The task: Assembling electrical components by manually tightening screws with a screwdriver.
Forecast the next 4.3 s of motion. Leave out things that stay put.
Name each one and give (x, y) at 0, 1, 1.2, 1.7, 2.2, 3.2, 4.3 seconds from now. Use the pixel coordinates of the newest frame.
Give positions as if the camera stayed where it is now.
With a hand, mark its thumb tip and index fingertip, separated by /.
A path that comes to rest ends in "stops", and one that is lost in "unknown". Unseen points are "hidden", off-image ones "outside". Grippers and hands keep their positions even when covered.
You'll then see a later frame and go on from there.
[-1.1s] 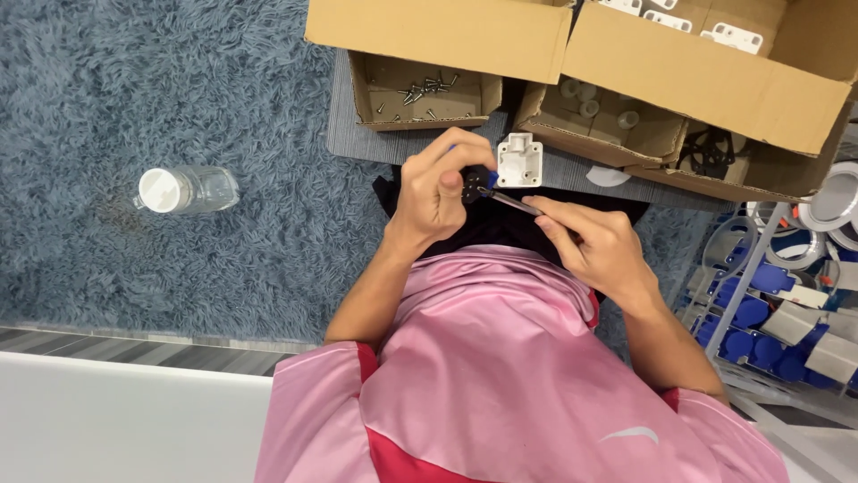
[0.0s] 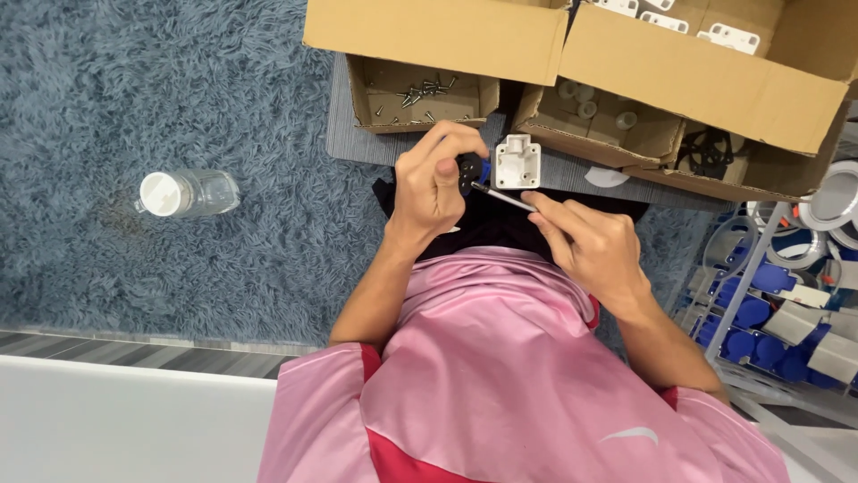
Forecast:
blue and black round socket: (471, 172) (488, 176) (496, 176) (497, 178) (487, 172) (429, 142) (523, 216)
orange-handled screwdriver: (543, 213) (578, 227) (574, 238) (587, 230) (585, 254) (574, 247) hidden
left hand: (442, 163)/(492, 156) (483, 143)/(500, 154) (488, 154)/(508, 160) (494, 153)/(504, 160) (499, 196)/(512, 171) (425, 159)/(450, 116) (517, 193)/(544, 188)
right hand: (537, 214)/(526, 200) (541, 207)/(538, 192) (536, 216)/(530, 201) (540, 209)/(536, 192) (537, 217)/(522, 209) (530, 213)/(522, 219) (507, 239)/(540, 195)

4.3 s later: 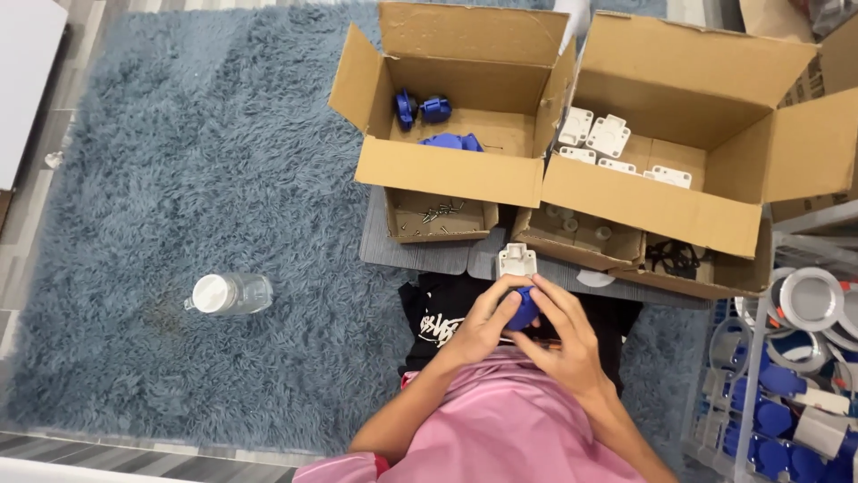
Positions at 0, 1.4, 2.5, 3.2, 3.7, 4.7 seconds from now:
blue and black round socket: (521, 307) (509, 326) (504, 310) (523, 317) (518, 314) (522, 310)
left hand: (515, 288)/(537, 285) (502, 295)/(528, 307) (522, 326)/(518, 285) (526, 340)/(524, 293) (519, 321)/(522, 287) (522, 333)/(522, 297)
right hand: (510, 328)/(532, 288) (495, 344)/(514, 306) (537, 327)/(534, 286) (540, 335)/(542, 295) (525, 331)/(531, 306) (531, 323)/(534, 290)

